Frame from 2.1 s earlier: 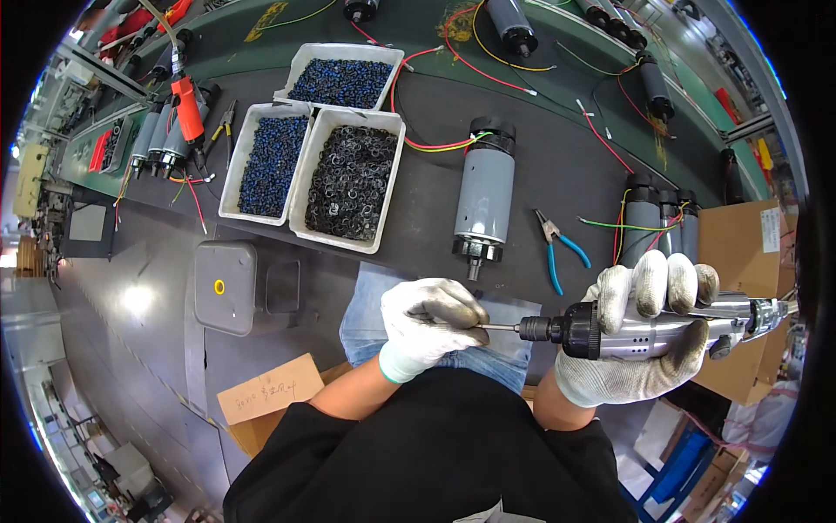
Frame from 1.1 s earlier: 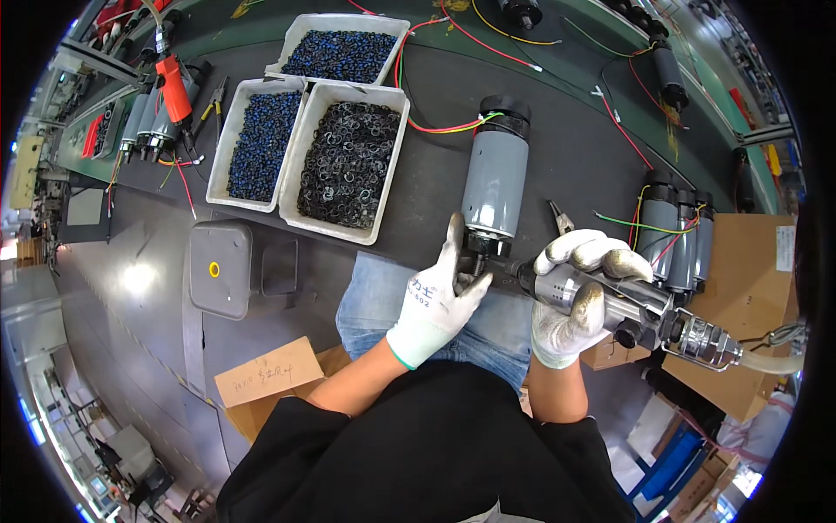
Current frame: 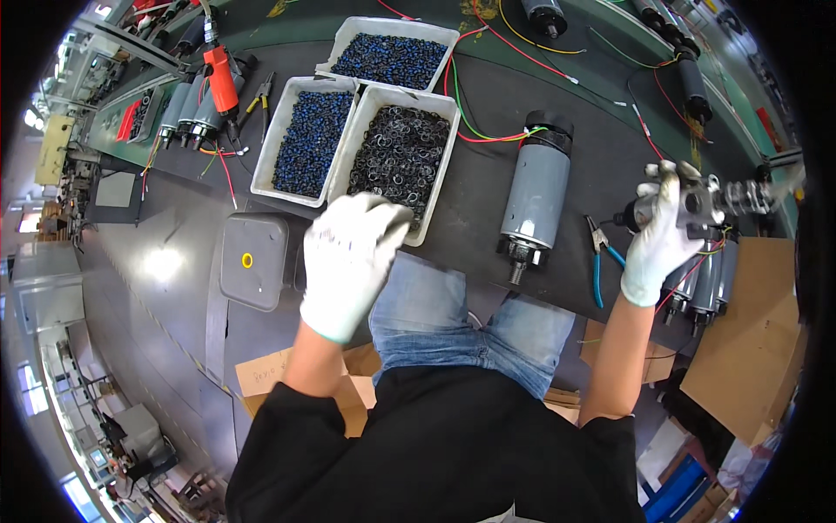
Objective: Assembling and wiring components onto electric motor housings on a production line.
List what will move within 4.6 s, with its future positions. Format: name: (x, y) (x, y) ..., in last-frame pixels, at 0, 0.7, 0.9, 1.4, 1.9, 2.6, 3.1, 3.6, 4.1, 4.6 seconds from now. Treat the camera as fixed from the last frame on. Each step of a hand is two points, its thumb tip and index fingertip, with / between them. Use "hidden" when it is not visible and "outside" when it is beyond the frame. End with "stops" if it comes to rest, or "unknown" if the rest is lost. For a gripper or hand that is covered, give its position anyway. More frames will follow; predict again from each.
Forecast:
silver pneumatic screwdriver: (679, 207) (673, 185) (653, 152) stops
blue-handled pliers: (601, 245) (601, 245) (601, 245) (601, 245) (601, 245) (581, 270) (578, 268) (575, 263) (581, 252) (608, 246)
grey motor with red, green and yellow wires: (537, 191) (537, 191) (537, 191) (537, 191) (537, 191) (537, 191) (537, 191) (537, 191) (537, 191) (518, 183)
left hand: (408, 228)/(405, 212) (392, 206)/(387, 189) (398, 192)/(390, 181) (512, 256)/(520, 228) (542, 243)/(543, 246) (558, 244)/(555, 255) (565, 246)/(560, 259) (567, 249)/(556, 259) (578, 241)/(553, 242) (551, 185)/(503, 105)
right hand: (669, 175)/(684, 163) (649, 170)/(666, 155) (650, 211)/(686, 209) (529, 253)/(545, 235) (563, 263)/(571, 250) (570, 286)/(592, 279) (568, 285)/(590, 276) (566, 281)/(586, 272) (575, 266)/(586, 249) (599, 257)/(607, 241)

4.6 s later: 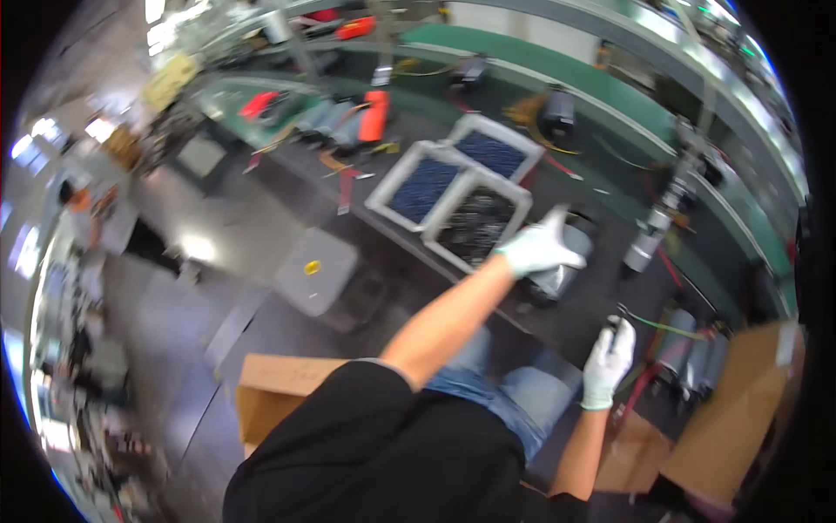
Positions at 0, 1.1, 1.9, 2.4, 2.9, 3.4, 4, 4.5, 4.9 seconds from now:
blue-handled pliers: (617, 327) (624, 299) (647, 337) (610, 357) (615, 353) (613, 351) (603, 324) (606, 329) (609, 319)
grey motor with red, green and yellow wires: (559, 261) (562, 302) (555, 219) (420, 46) (395, 59) stops
grey motor with red and yellow wires: (470, 71) (470, 71) (470, 71) (470, 71) (470, 71) (489, 71) (591, 214) (578, 247) (578, 247)
left hand: (581, 265)/(561, 207) (557, 336)/(552, 265) (563, 198)/(566, 194) (431, 59)/(416, 35) (457, 68)/(439, 56) (496, 83)/(477, 64) (589, 238)/(576, 177) (559, 296)/(543, 239) (550, 305)/(538, 254)
right hand: (608, 332)/(616, 320) (627, 321)/(639, 302) (636, 353)/(645, 343) (597, 358)/(605, 353) (603, 356)/(611, 349) (603, 352)/(612, 348) (594, 332)/(604, 333) (601, 338)/(621, 330) (627, 243)/(655, 235)

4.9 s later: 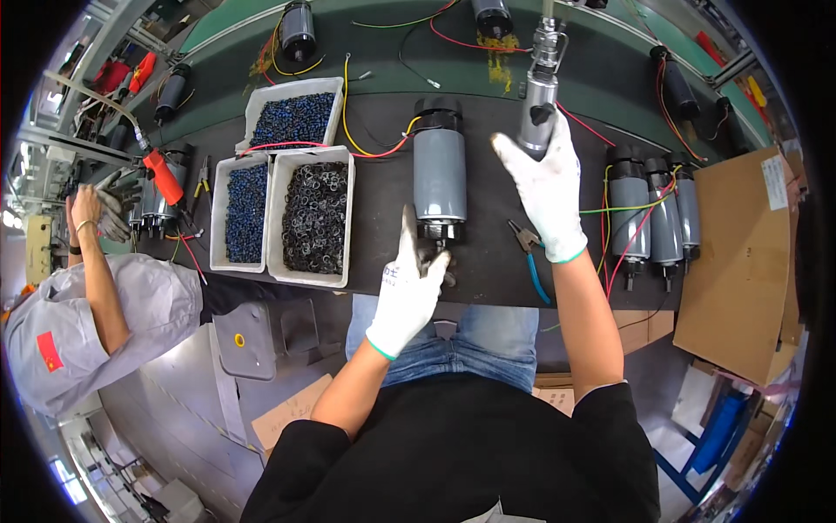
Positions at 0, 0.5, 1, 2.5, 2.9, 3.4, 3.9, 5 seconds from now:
silver pneumatic screwdriver: (538, 115) (589, 148) hidden (599, 339) (520, 282) (472, 263) (475, 262) (604, 283)
left hand: (445, 258)/(400, 207) (249, 217)/(240, 209) (264, 206)/(258, 201) (440, 332)/(428, 318) (454, 274)/(411, 215) (463, 269)/(420, 211) (454, 258)/(416, 209) (300, 120)/(291, 109)
right hand: (504, 139)/(540, 106) (570, 140)/(569, 108) unknown

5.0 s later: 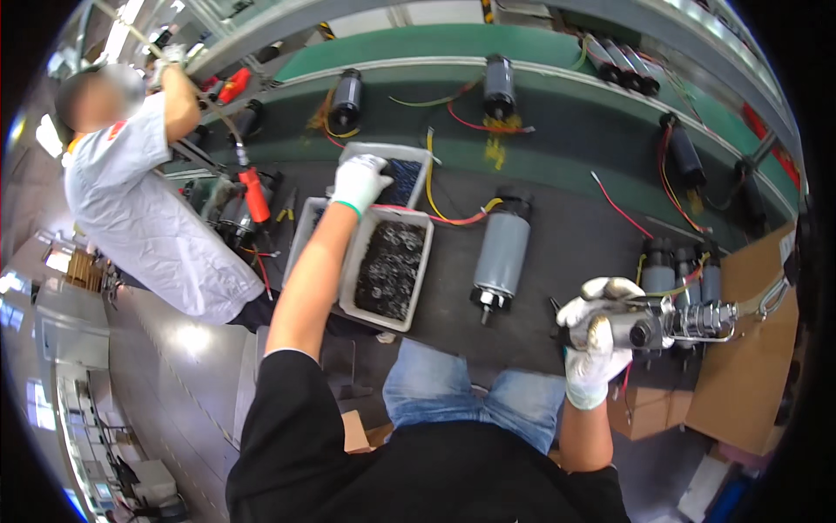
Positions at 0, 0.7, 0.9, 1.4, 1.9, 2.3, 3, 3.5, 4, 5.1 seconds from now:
silver pneumatic screwdriver: (620, 328) (645, 333) (643, 358) (626, 373) (600, 337) (567, 293) (507, 282) (496, 280) (505, 276) (593, 226)
left hand: (389, 180)/(382, 168) (452, 296)/(441, 259) (483, 342)/(470, 303) (486, 361)/(486, 332) (486, 357)/(492, 336) (480, 336)/(463, 285) (493, 331)/(473, 279) (492, 330)/(468, 278) (489, 329)/(467, 282) (380, 276)/(375, 272)
right hand: (595, 323)/(614, 276) (679, 316)/(679, 245) (690, 345)/(693, 263) (665, 358)/(673, 274) (625, 333)/(633, 262) (589, 308)/(607, 247) (525, 302)/(554, 257) (513, 303)/(542, 265) (550, 294)/(570, 248) (581, 223)/(593, 205)

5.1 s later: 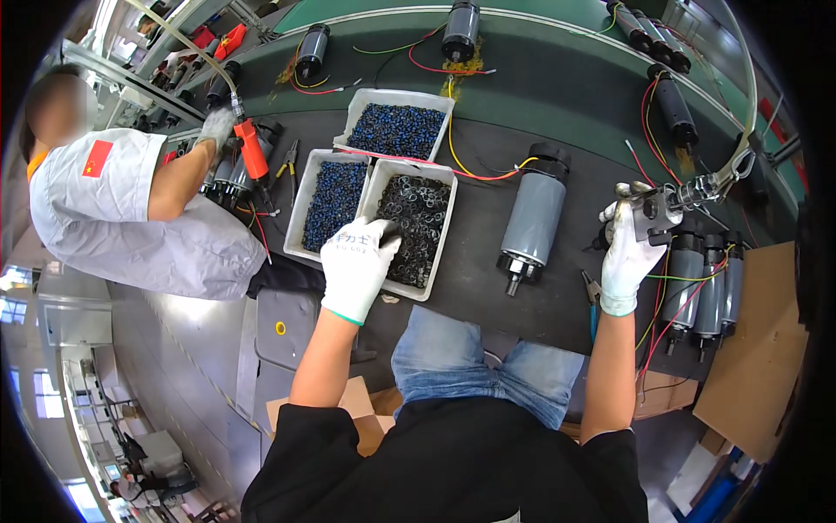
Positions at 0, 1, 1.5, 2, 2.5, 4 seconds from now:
silver pneumatic screwdriver: (644, 213) (647, 203) (635, 190) stops
blue-handled pliers: (594, 295) (594, 295) (594, 295) (607, 306) (580, 324) (574, 325)
left hand: (397, 240)/(390, 235) (384, 229)/(375, 226) (387, 236)/(379, 234) (468, 297)/(458, 309) (546, 312)/(541, 321) (540, 314)/(540, 323)
right hand: (623, 201)/(637, 184) (607, 214)/(628, 190) (592, 334)/(618, 306) (598, 323)/(609, 312) (578, 340)/(586, 329) (570, 341)/(582, 334)

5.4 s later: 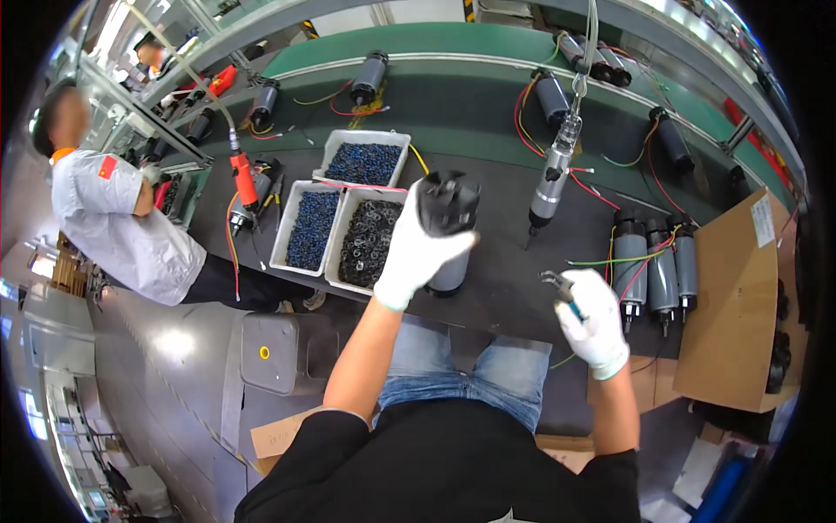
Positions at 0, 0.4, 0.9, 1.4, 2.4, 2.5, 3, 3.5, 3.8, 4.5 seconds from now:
blue-handled pliers: (566, 292) (520, 262) (515, 268) (520, 267) (552, 274) (543, 273) (545, 281) (548, 280) (550, 280) (553, 273)
grey motor with red and yellow wires: (447, 235) (449, 277) (459, 280) (462, 280) (434, 198) (429, 142) (461, 193) (459, 219) stops
grey motor with red, green and black wires: (370, 77) (370, 77) (370, 77) (370, 77) (370, 77) (370, 77) (370, 77) (370, 77) (338, 78) (373, 78)
left hand: (475, 239)/(440, 181) (472, 310)/(430, 234) (476, 310)/(442, 236) (481, 310)/(446, 237) (435, 151)/(444, 148) (433, 88)/(440, 90) (495, 168)/(465, 154) (403, 80)/(378, 77) (349, 86)/(324, 82) (380, 60)/(389, 79)
right hand: (556, 309)/(566, 295) (534, 289)/(542, 265) (537, 287)/(535, 266) (538, 287)/(538, 266) (545, 284)/(555, 269) (543, 281)/(550, 269) (541, 295)/(550, 288) (544, 296)/(552, 288) (545, 289)/(553, 284) (547, 288)/(555, 284)

